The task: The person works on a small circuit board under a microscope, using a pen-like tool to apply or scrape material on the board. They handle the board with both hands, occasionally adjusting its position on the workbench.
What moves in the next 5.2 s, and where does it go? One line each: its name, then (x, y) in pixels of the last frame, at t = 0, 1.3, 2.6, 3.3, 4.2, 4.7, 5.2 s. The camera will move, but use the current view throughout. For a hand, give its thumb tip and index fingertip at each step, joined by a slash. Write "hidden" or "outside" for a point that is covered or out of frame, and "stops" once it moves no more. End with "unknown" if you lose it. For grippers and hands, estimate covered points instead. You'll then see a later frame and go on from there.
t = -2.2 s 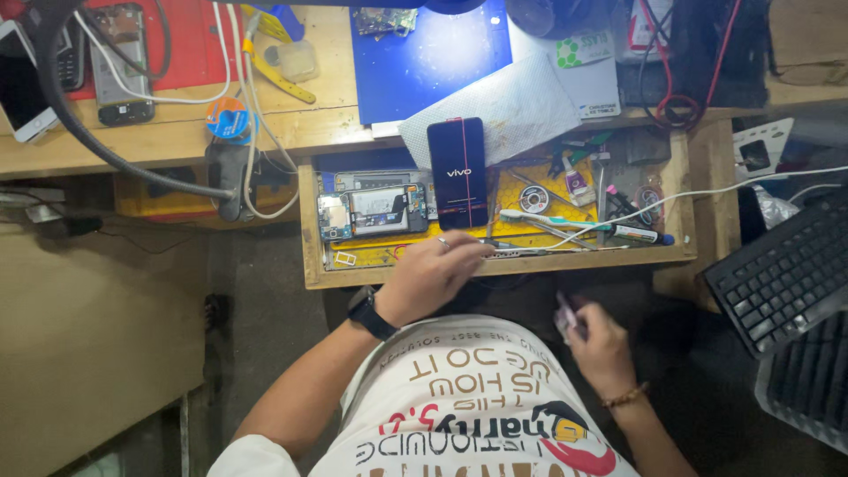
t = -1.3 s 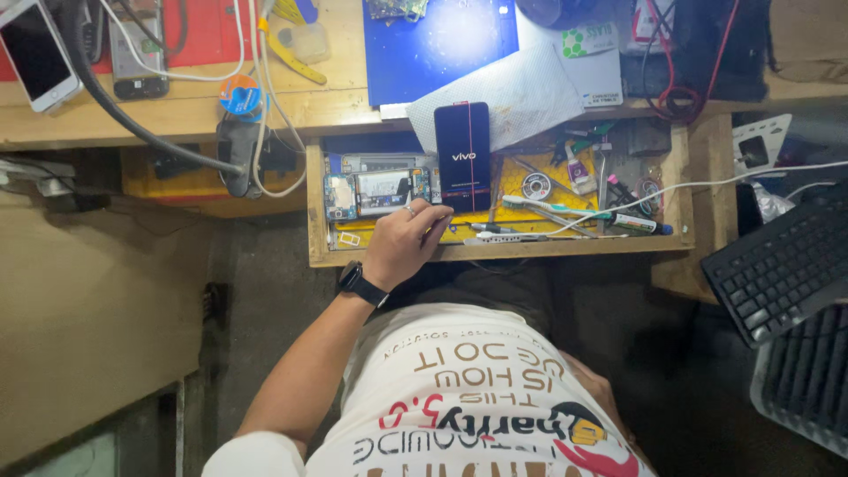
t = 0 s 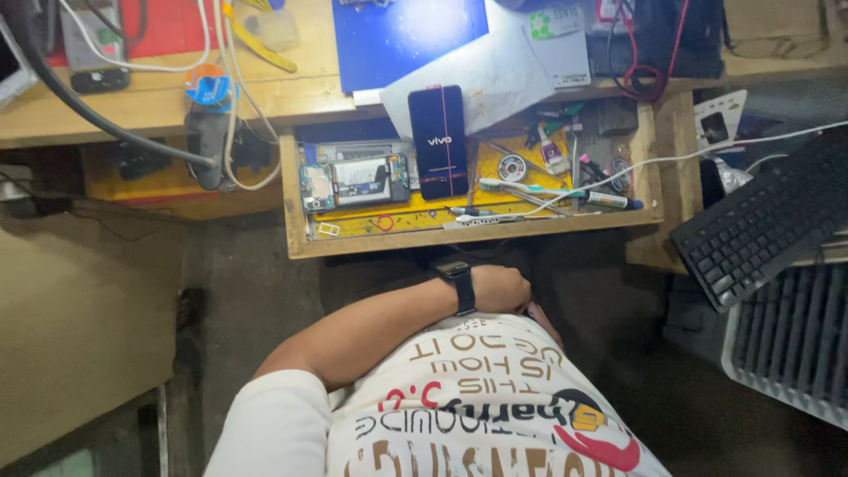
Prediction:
small green circuit board: outside outside outside hidden (367, 16) (369, 26) (373, 48)
left hand: (517, 311)/(514, 308) (531, 311)/(527, 302) (374, 148)/(379, 138) outside (369, 46)/outside (374, 66)/outside (377, 79)/(357, 16)
right hand: (509, 307)/(515, 289) (539, 318)/(548, 314) (541, 248)/(550, 252) (450, 122)/(462, 116) (384, 19)/(384, 1) (515, 120)/(517, 111) (560, 187)/(562, 179)

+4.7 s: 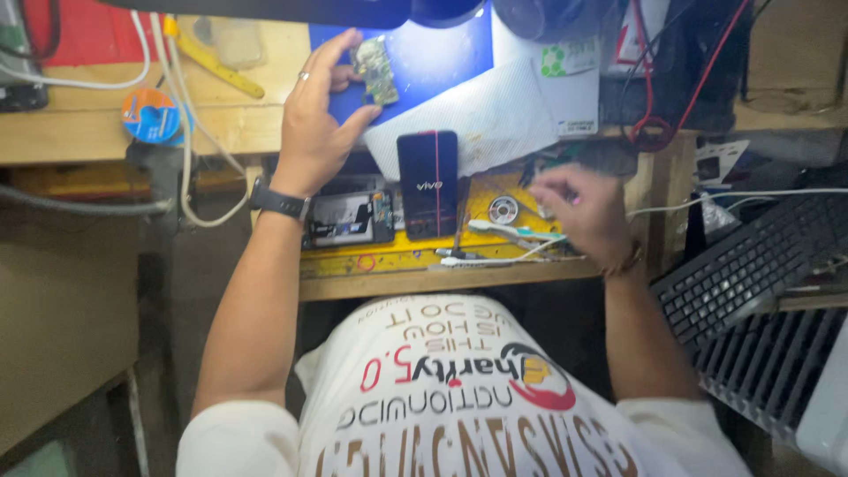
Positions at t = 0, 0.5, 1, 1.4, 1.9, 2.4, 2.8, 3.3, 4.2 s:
small green circuit board: (375, 70) (378, 92) (373, 96) (379, 101) (384, 111) stops
silver pen-like precision knife: (466, 254) (466, 254) (466, 254) (462, 270) (501, 236) (489, 92) (476, 102) (471, 102) (456, 107)
white charging cable: (665, 208) (665, 208) (665, 208) (665, 208) (665, 208) (665, 208) (665, 208) (616, 235) (625, 226)
left hand: (378, 115)/(351, 36) (380, 129)/(361, 62) (382, 132)/(356, 63) (377, 137)/(359, 63) (381, 143)/(370, 87) (380, 140)/(362, 105) (381, 139)/(364, 98) (423, 262)/(430, 252) (372, 136)/(361, 102)
right hand: (534, 190)/(538, 181) (571, 256)/(575, 251) (496, 278)/(499, 273) (459, 281)/(463, 267) (491, 229)/(497, 209) (467, 95)/(453, 87) (442, 105)/(443, 95) (440, 105)/(443, 94) (427, 103)/(431, 95)

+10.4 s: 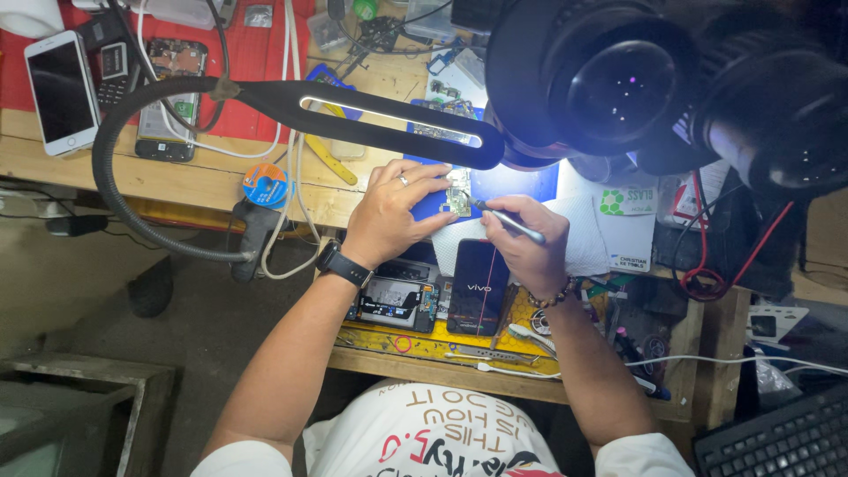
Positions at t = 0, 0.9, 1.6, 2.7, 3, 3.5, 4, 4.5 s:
left hand: (450, 217)/(445, 185) (452, 218)/(447, 185) (453, 218)/(447, 187) (449, 207)/(439, 165) (451, 210)/(437, 177) (449, 205)/(449, 177) stops

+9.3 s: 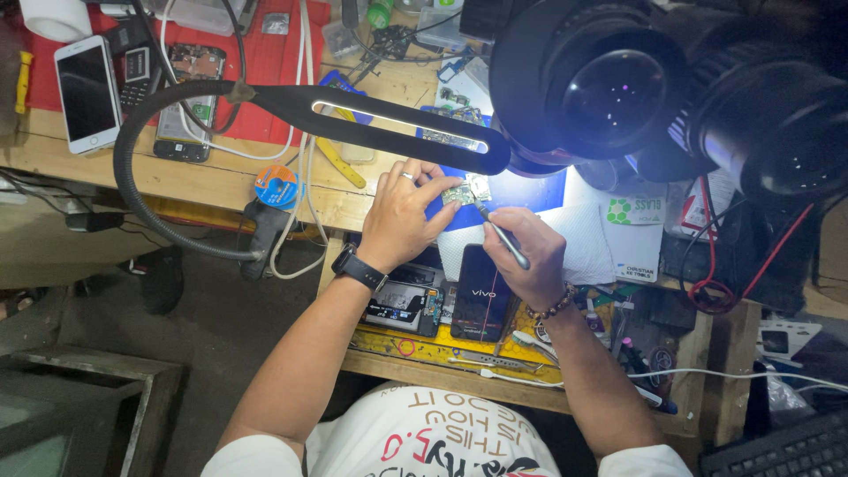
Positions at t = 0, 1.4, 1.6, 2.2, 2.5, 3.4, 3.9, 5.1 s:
silver pen-like precision knife: (502, 237) (500, 239) (501, 237) (524, 221) (530, 214) (529, 211) stops
right hand: (487, 226)/(494, 217) (482, 228)/(491, 219) (483, 228)/(490, 219) (503, 211)/(509, 202) (504, 211)/(508, 199) (500, 210)/(501, 198) stops

